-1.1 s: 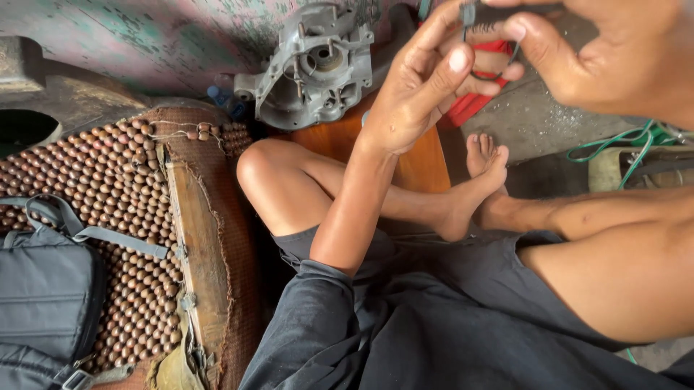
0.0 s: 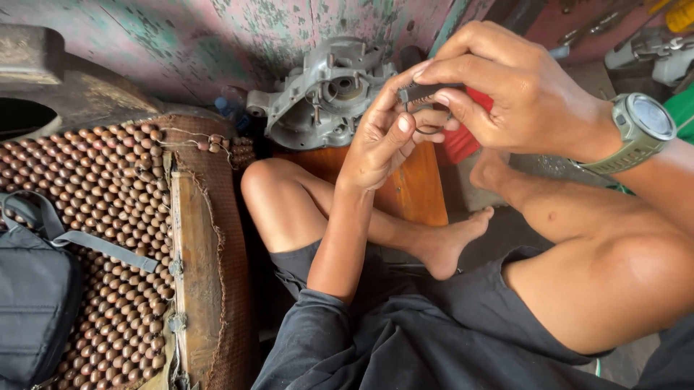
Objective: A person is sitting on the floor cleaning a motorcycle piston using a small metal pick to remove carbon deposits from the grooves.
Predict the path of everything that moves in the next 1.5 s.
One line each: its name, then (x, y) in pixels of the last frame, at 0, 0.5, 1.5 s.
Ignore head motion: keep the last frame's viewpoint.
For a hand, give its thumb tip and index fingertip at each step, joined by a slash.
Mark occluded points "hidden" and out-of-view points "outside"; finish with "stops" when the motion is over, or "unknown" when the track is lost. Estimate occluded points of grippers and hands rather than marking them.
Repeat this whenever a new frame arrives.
small dark ring-shaped part with spring: (427, 102) (434, 57) (435, 85)
left hand: (412, 120)/(424, 70) (423, 75)/(436, 27) (427, 103)/(441, 63)
right hand: (450, 96)/(424, 80) (457, 53)/(438, 30) (458, 82)/(445, 70)

